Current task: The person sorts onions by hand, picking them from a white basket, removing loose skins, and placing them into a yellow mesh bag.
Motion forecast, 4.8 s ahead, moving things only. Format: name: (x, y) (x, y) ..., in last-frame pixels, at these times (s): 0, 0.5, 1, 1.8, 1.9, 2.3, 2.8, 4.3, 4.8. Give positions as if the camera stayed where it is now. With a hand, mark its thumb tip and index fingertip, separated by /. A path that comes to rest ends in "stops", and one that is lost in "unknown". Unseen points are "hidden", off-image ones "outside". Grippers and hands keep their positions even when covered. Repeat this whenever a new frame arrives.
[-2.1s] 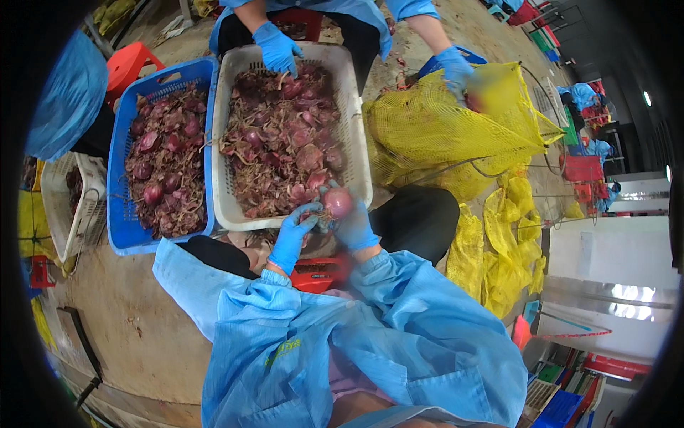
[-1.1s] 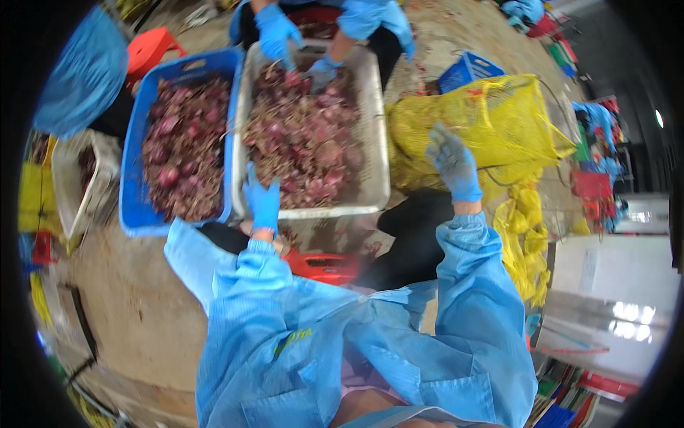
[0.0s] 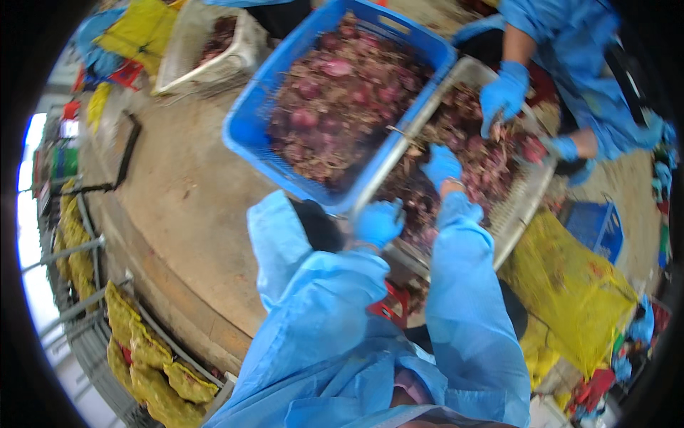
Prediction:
dark red onion: hidden hidden (434, 249) (434, 249) (429, 248) (436, 252) (441, 294) (429, 278) (424, 268)
small metal knife: (399, 212) (398, 211) (395, 211) (396, 211) (397, 210) (398, 213) hidden hidden (440, 261)
left hand: (403, 213)/(397, 204) (402, 211)/(397, 208) (399, 206)/(395, 204) (402, 206)/(396, 202) (402, 206)/(396, 201) (407, 211)/(406, 202) (440, 287)/(448, 275) (432, 291)/(436, 256) (419, 271)/(429, 260)
right hand: (422, 163)/(430, 146) (415, 223)/(421, 215) (454, 235)/(461, 230) (443, 240)/(444, 231) (442, 241)/(443, 231) (451, 252)/(447, 240) (462, 293)/(455, 279) (449, 281)/(444, 271) (429, 277)/(438, 259)

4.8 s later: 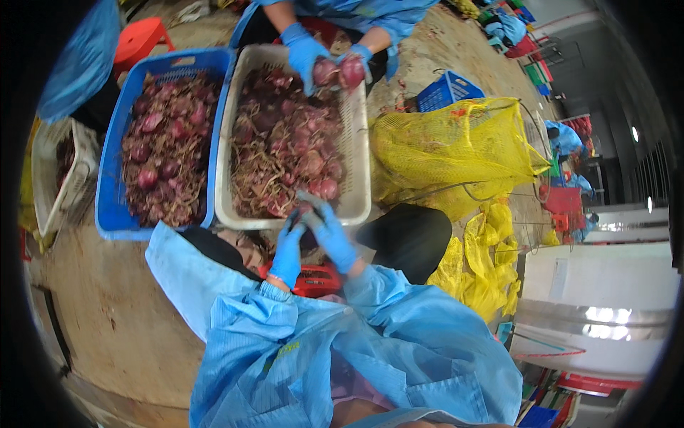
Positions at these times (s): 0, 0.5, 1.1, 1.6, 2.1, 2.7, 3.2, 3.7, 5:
dark red onion: (303, 217) (298, 222) (292, 233) (289, 228) (296, 232) (261, 217) hidden hidden hidden
small metal knife: (307, 198) (307, 203) (321, 203) (309, 207) (312, 205) hidden hidden (343, 180) (468, 76)
left hand: (303, 223)/(305, 211) (280, 220)/(283, 208) (278, 216)/(289, 215) (278, 217)/(289, 211) (272, 214)/(287, 210) (245, 206)/(258, 200) (184, 195)/(200, 176) (281, 208)/(274, 212) (276, 205)/(267, 205)
right hand: (308, 216)/(304, 198) (293, 235)/(306, 198) (307, 224)/(316, 194) (300, 222)/(303, 200) (302, 232)/(306, 201) (312, 223)/(313, 218) (312, 223)/(312, 219) (332, 191)/(341, 172) (455, 80)/(473, 73)

